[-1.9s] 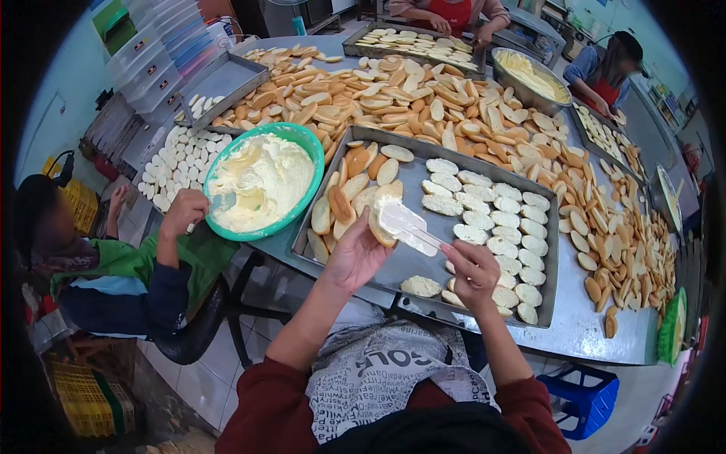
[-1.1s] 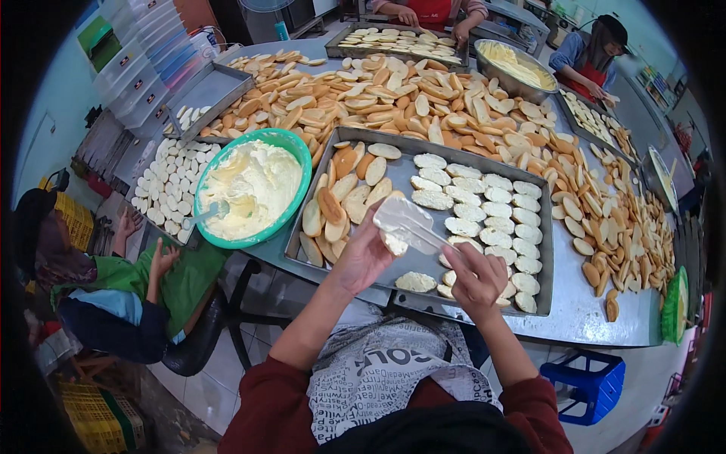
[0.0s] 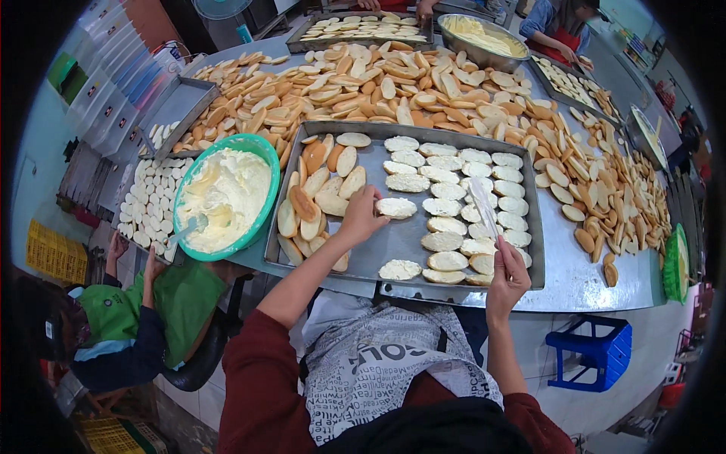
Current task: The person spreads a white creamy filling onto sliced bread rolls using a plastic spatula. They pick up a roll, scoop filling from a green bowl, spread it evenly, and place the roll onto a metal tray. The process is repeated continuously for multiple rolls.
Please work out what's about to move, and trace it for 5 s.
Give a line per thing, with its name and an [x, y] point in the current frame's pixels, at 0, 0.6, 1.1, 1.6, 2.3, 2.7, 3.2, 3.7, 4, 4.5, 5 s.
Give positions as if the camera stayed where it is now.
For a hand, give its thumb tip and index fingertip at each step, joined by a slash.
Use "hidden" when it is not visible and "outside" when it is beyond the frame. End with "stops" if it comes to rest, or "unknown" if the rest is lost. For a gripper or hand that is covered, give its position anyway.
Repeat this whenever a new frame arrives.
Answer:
plastic spatula: [483, 207] [479, 208] [451, 209] [418, 210] [402, 218] [396, 233] [401, 202] [449, 188] [439, 212] [470, 210] [464, 209]
sliced bread roll: [353, 182] [356, 179] [356, 185] [378, 208] [367, 206] [358, 196] [382, 229] [377, 218] [402, 222] [389, 228] [404, 218]
left hand: [386, 220]/[378, 199] [355, 187]/[345, 174] [354, 183]/[362, 181] [365, 203]/[381, 199] [350, 205]/[365, 195] [345, 203]/[349, 192] [369, 217]/[373, 199] [367, 210]/[377, 204] [391, 215]/[400, 210] [374, 230]/[373, 211] [386, 223]/[391, 208]
right hand: [499, 252]/[502, 236] [494, 252]/[498, 238] [471, 253]/[472, 237] [444, 252]/[443, 234] [443, 250]/[436, 235] [461, 270]/[439, 249] [454, 249]/[436, 223] [479, 234]/[476, 215] [470, 259]/[466, 239] [488, 258]/[490, 239] [484, 254]/[487, 236]

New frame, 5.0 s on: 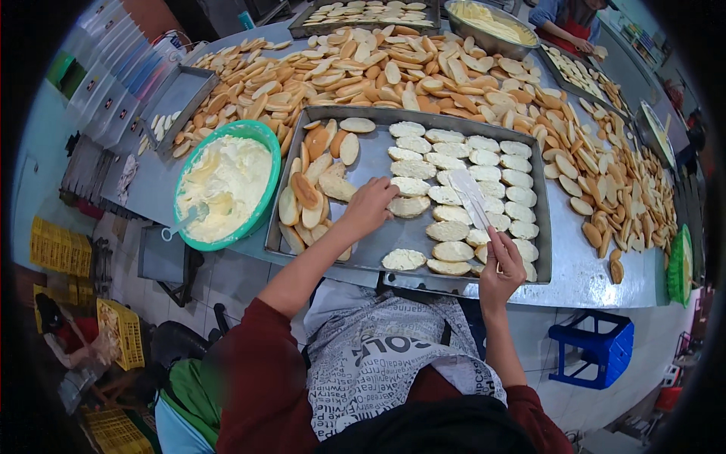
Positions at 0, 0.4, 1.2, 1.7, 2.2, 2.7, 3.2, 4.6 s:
plastic spatula: [471, 199] [466, 195] [240, 201] [243, 212] [278, 165] [347, 190] [384, 204] [454, 182]
sliced bread roll: hidden [316, 168] [311, 241] [277, 245] [237, 227] [280, 202] [293, 203] [370, 221]
left hand: [390, 210]/[396, 196] [338, 182]/[342, 171] [335, 217]/[357, 211] [315, 231]/[334, 220] [282, 222]/[295, 208] [308, 200]/[325, 185] [314, 201]/[318, 184] [365, 219]/[365, 203]
right hand: [490, 245]/[494, 227] [488, 237]/[490, 222] [267, 183]/[253, 183] [259, 190]/[255, 194] [320, 160]/[312, 159] [393, 215]/[381, 201] [444, 238]/[421, 219] [479, 228]/[478, 208]

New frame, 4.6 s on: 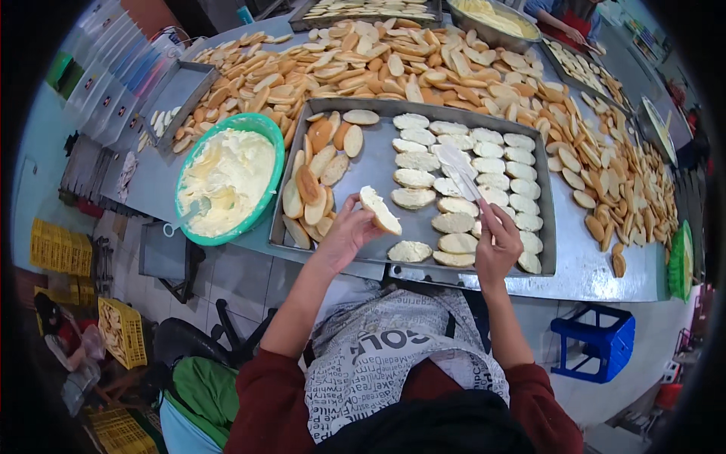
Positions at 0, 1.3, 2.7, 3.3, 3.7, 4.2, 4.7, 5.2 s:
plastic spatula: [461, 174] [492, 192] [397, 176] [421, 201] [398, 219] [390, 175] [401, 147] [259, 168]
sliced bread roll: [380, 211] [412, 212] stops
sliced bread roll: [335, 169] [337, 165] [391, 199] [355, 178] [350, 181] [369, 198] [367, 192] [377, 218]
left hand: [371, 210]/[371, 194] [347, 188]/[341, 173] [372, 193]/[388, 176] [341, 189]/[357, 161] [341, 193]/[343, 159] [350, 200]/[362, 172] [352, 199]/[360, 172] [367, 220]/[370, 196]
right hand: [486, 219]/[485, 200] [506, 235]/[510, 219] [431, 222]/[431, 204] [464, 242]/[455, 224] [462, 256]/[442, 235] [460, 214]/[434, 187] [454, 183]/[434, 159] [289, 154]/[276, 155]

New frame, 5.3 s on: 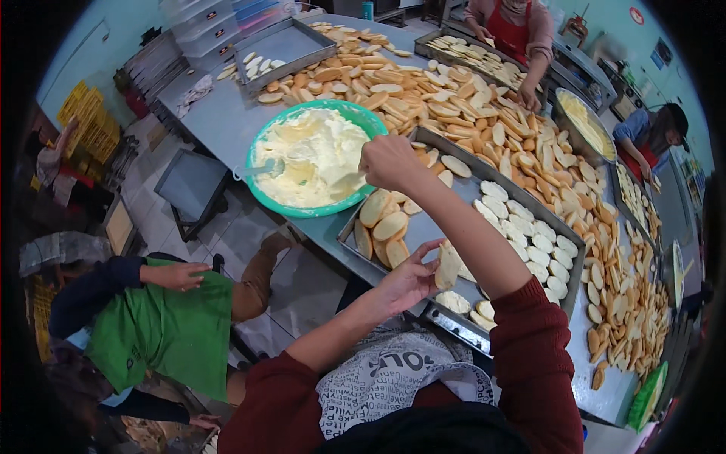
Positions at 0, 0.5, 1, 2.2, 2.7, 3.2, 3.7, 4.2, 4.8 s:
plastic spatula: [356, 167] [347, 173] [415, 224] [452, 254] [513, 264] [533, 288] [529, 288] [525, 287] [519, 272]
sliced bread roll: [447, 266] [411, 237] [397, 222] [428, 222] [447, 239] [449, 275] [457, 279] [462, 287] [463, 288]
left hand: [434, 261]/[441, 241] [398, 240]/[404, 218] [383, 224]/[389, 203] [414, 230]/[413, 196] [437, 243]/[432, 208] [442, 279]/[430, 254] [440, 286]/[436, 262] [442, 288]/[448, 261] [443, 198]/[452, 180]
right hand: [376, 168]/[364, 166] [388, 164]/[380, 164] [465, 260]/[453, 244] [491, 300]/[487, 279] [525, 309]/[531, 296] [536, 326]/[542, 316] [531, 326]/[537, 316] [528, 325]/[534, 314] [526, 317]/[531, 307]

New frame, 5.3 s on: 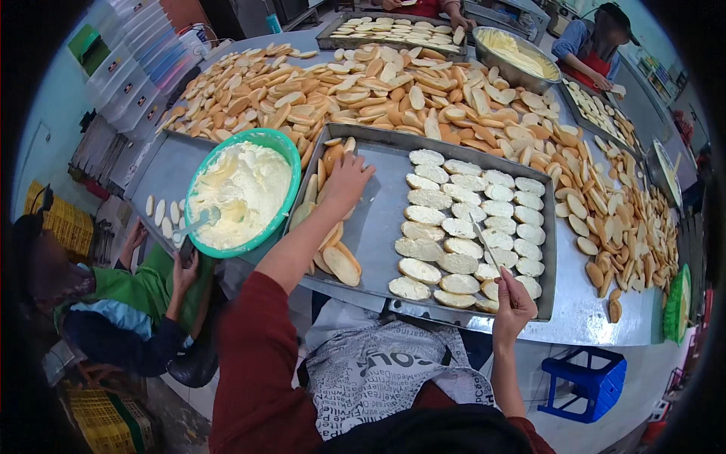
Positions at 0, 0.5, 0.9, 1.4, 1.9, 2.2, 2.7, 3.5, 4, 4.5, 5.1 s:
plastic spatula: [482, 238] [460, 206] [294, 154] [280, 183] [257, 206] [275, 173] [319, 217] [363, 250] [357, 194] [375, 252] [452, 226]
sliced bread roll: hidden [330, 153] [349, 239] [329, 258] [314, 256] [264, 245] [285, 232] [295, 232] [317, 238] [314, 228] [357, 187]
left hand: [361, 180]/[367, 169] [337, 152]/[335, 145] [343, 222]/[360, 217] [321, 253]/[342, 241] [307, 254]/[320, 241] [267, 245]/[279, 228] [282, 229]/[298, 208] [293, 232]/[301, 205] [312, 234]/[314, 209] [311, 228]/[310, 201] [343, 180]/[355, 176]
right hand: [502, 281]/[503, 268] [482, 249]/[482, 231] [340, 155]/[328, 149] [293, 170]/[297, 165] [284, 187]/[284, 192] [313, 177]/[308, 176] [372, 245]/[352, 230] [434, 271]/[402, 259] [420, 236]/[395, 215] [441, 280]/[419, 264] [484, 266]/[483, 251]

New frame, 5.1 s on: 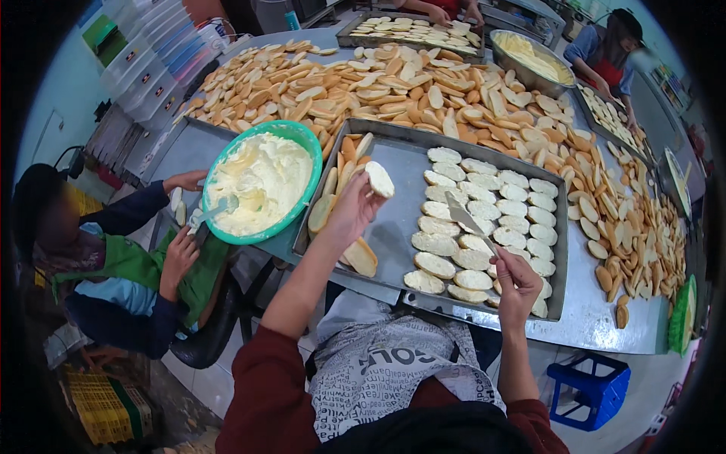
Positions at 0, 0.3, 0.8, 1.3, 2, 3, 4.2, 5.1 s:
plastic spatula: [468, 221] [501, 232] [506, 239] [503, 234] [445, 214] [438, 218] [418, 254] [475, 188]
sliced bread roll: [379, 179] [399, 155] [411, 149] stops
sliced bread roll: [363, 145] [363, 145] [363, 145] [371, 126] [398, 201] [382, 198] [375, 199] [395, 198]
left hand: [364, 173]/[375, 170] [396, 154]/[387, 144] [397, 156]/[389, 139] [368, 135]/[363, 127] [382, 192]/[401, 188] [365, 199]/[376, 187] [369, 203]/[362, 183] [389, 193]/[390, 182]
right hand: [498, 262]/[498, 247] [519, 273]/[521, 260] [523, 278]/[524, 266] [517, 275]/[517, 262] [471, 255]/[468, 241] [474, 261]/[469, 243] [469, 289]/[456, 269] [503, 243]/[500, 218]

